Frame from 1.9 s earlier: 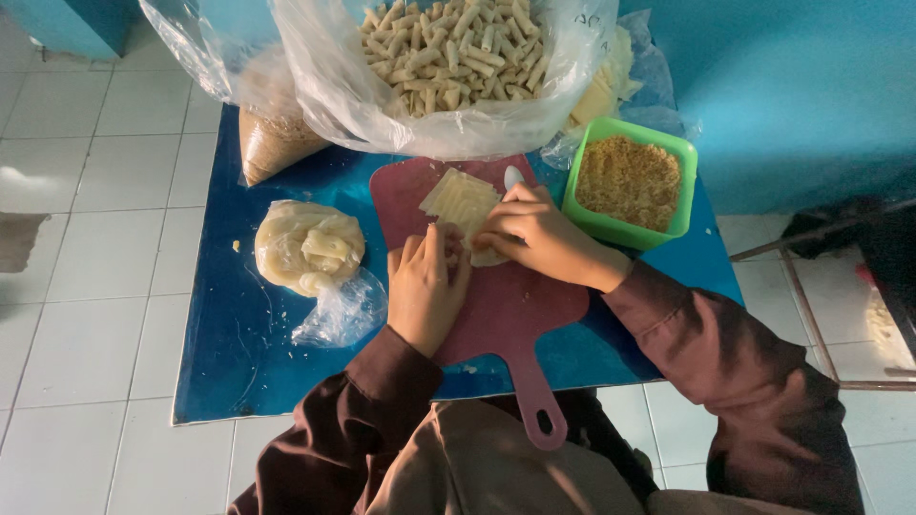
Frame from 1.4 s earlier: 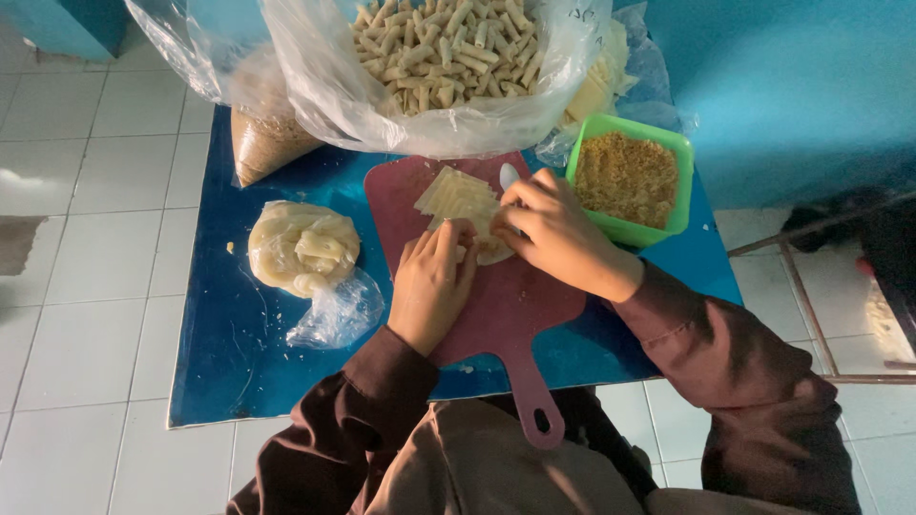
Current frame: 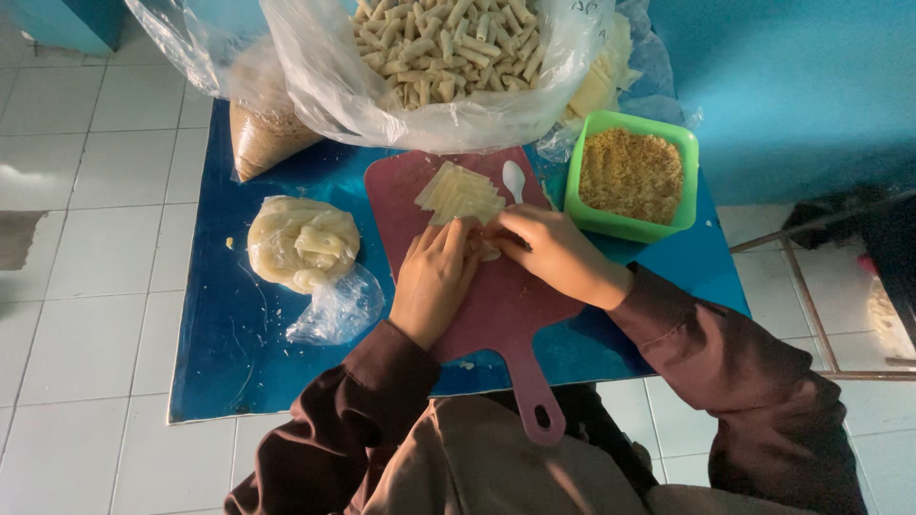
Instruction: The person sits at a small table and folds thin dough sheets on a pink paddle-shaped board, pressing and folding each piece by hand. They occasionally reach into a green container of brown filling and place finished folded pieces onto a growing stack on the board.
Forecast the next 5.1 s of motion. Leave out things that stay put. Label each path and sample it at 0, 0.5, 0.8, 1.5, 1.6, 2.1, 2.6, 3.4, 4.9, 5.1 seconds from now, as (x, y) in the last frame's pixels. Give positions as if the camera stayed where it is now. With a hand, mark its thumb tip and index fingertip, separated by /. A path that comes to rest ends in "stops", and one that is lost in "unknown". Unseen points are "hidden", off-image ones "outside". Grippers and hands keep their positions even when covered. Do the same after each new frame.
thin dough wrapper: (482, 236) (481, 243) (484, 247) (479, 237) (478, 235) (476, 231) (476, 231) (473, 222) (504, 191) hidden
left hand: (478, 253)/(474, 226) (479, 263)/(469, 241) (474, 265)/(473, 247) (473, 247)/(462, 235) (480, 251)/(464, 237) (469, 240)/(463, 233) (471, 242)/(468, 227) (468, 229)/(458, 213) (460, 239)/(443, 223) (459, 238)/(441, 222)
right hand: (497, 245)/(492, 231) (507, 252)/(492, 244) (510, 252)/(501, 246) (491, 245)/(487, 233) (492, 242)/(486, 235) (490, 240)/(491, 228) (488, 243)/(486, 229) (484, 231)/(485, 218) (513, 191)/(514, 188) (558, 69)/(566, 55)

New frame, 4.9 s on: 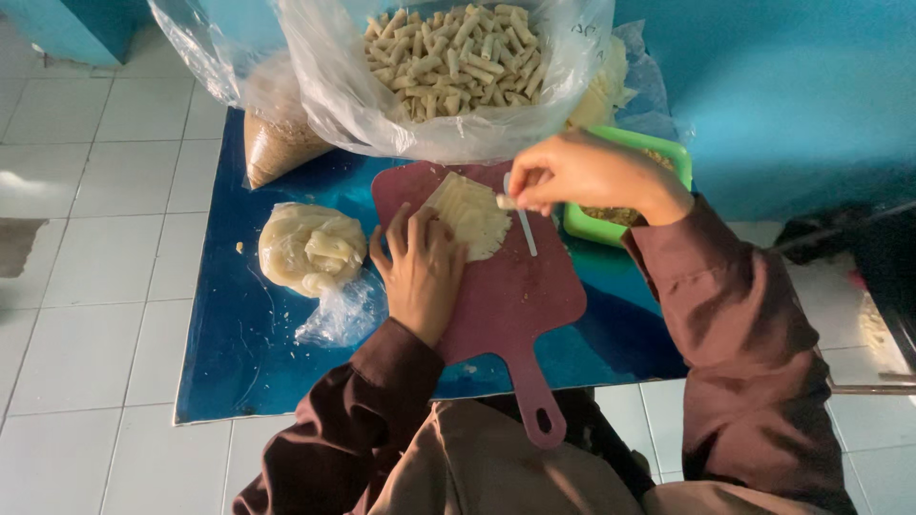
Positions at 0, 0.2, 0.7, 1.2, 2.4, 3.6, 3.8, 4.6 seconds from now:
thin dough wrapper: hidden hidden (469, 236) (465, 245) (464, 251) (475, 253) (475, 255) (470, 249)
left hand: (461, 248)/(444, 232) (461, 247)/(443, 231) (459, 240)/(449, 239) (448, 245)/(431, 243) (452, 249)/(433, 223) (468, 262)/(467, 254) (467, 259)/(462, 256) (458, 249)/(454, 245)
right hand: (514, 201)/(515, 199) (558, 86)/(566, 73) (622, 219)/(621, 204) (619, 202)/(618, 199) (471, 254)/(482, 239) (485, 243)/(478, 234) (487, 250)/(481, 239) (481, 256)/(480, 245)

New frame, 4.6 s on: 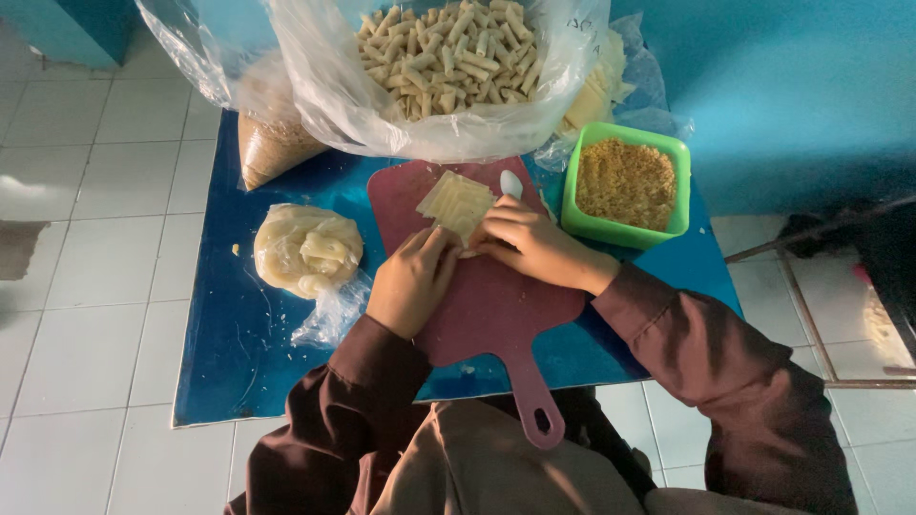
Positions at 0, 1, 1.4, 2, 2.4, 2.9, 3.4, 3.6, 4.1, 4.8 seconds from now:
thin dough wrapper: (468, 248) (468, 244) (464, 238) (462, 236) (462, 226) (455, 214) (457, 183) (478, 187) hidden hidden
left hand: (456, 249)/(452, 244) (456, 257)/(458, 245) (455, 242)/(450, 230) (454, 242)/(446, 223) (449, 244)/(449, 228) (442, 243)/(436, 207) (444, 249)/(443, 241) (445, 249)/(446, 235) (444, 246)/(429, 235) (445, 244)/(436, 234)
right hand: (480, 254)/(479, 244) (478, 256)/(478, 239) (481, 245)/(479, 237) (473, 244)/(470, 231) (473, 230)/(468, 217) (481, 230)/(466, 211) (464, 193)/(462, 176) (490, 188)/(482, 180) (593, 181)/(586, 171) (601, 179)/(606, 173)

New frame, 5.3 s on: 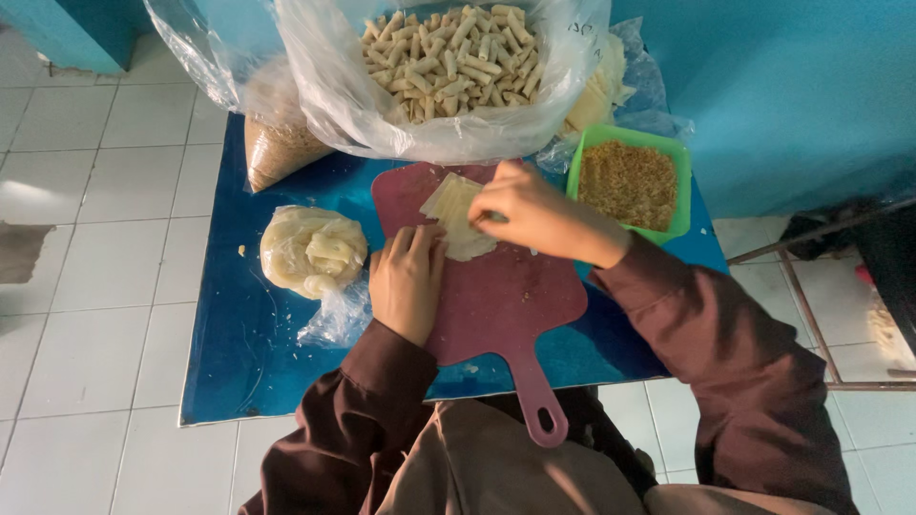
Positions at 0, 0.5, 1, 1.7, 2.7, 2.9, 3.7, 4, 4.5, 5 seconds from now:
left hand: (442, 243)/(438, 233) (446, 243)/(434, 219) (450, 240)/(443, 216) (469, 242)/(468, 229) (463, 262)/(465, 244) (460, 251)/(458, 242) (455, 244)/(462, 229) (461, 245)/(457, 236) (454, 235)/(450, 227) (453, 237)/(450, 226)
right hand: (476, 231)/(476, 223) (464, 239)/(468, 228) (475, 231)/(479, 219) (496, 228)/(502, 216) (503, 252)/(473, 242) (485, 265)/(476, 245) (483, 238)/(481, 227) (481, 249)/(478, 238) (474, 230)/(474, 220) (479, 234)/(473, 221)

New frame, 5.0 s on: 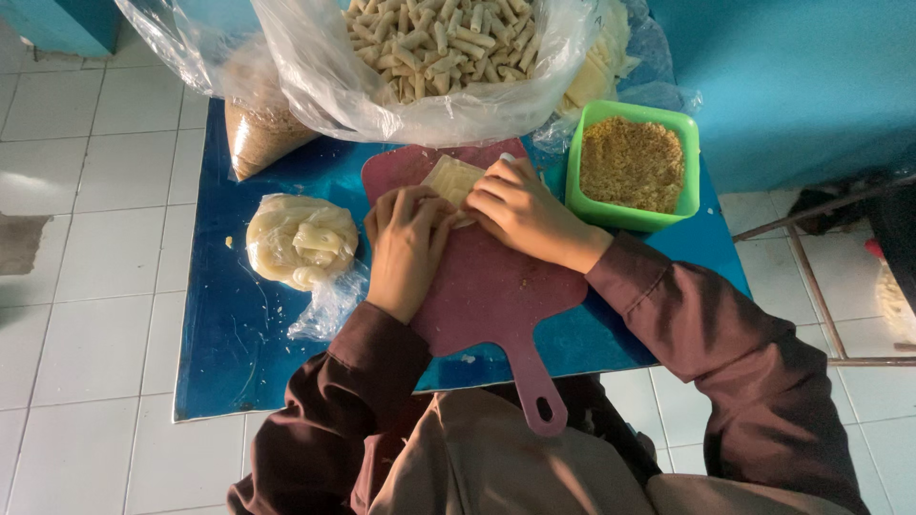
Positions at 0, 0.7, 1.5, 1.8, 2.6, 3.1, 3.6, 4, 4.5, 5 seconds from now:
thin dough wrapper: (458, 210) (461, 202) (446, 183) (443, 165) hidden hidden hidden hidden hidden hidden
left hand: (450, 221)/(446, 210) (448, 221)/(445, 193) (440, 230)/(440, 208) (444, 231)/(445, 206) (444, 221)/(430, 217) (435, 218)/(432, 214) (432, 222)/(423, 208) (434, 217)/(423, 202) (435, 212)/(423, 194) (458, 213)/(449, 197)
right hand: (477, 218)/(470, 204) (483, 213)/(471, 199) (468, 193)/(456, 178) (457, 170)/(455, 157) (613, 176)/(619, 169) (615, 181)/(612, 169) (506, 173)/(508, 169) (460, 219)/(451, 207) (455, 212)/(458, 199) (616, 146)/(622, 146)

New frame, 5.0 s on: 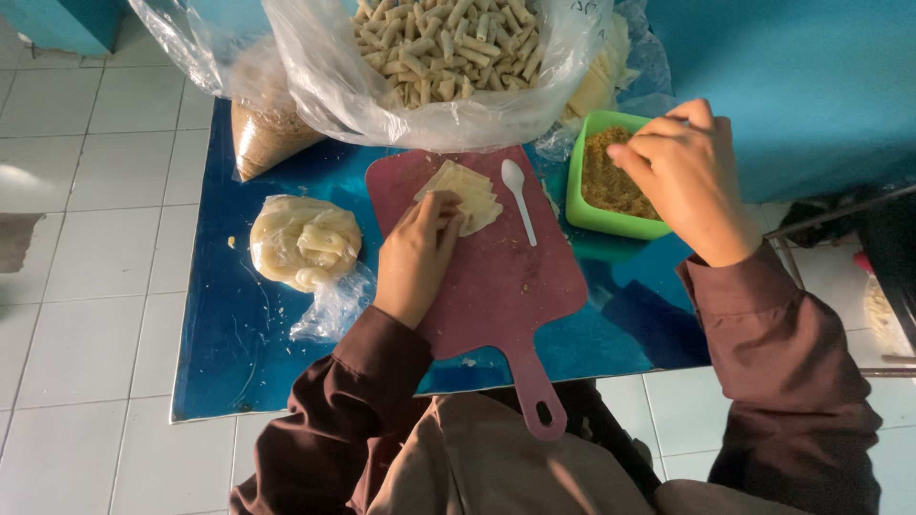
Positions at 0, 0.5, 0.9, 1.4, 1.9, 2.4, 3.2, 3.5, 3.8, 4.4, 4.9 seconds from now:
right hand: (614, 156)/(620, 156) (523, 191)/(526, 187) (495, 213)/(505, 201) (477, 218)/(477, 189) (477, 223)/(472, 191) (482, 226)/(473, 209) (487, 239)/(473, 221) (472, 225)/(475, 212) (471, 217)/(468, 206) (472, 227)/(469, 213) (469, 216)/(469, 205)

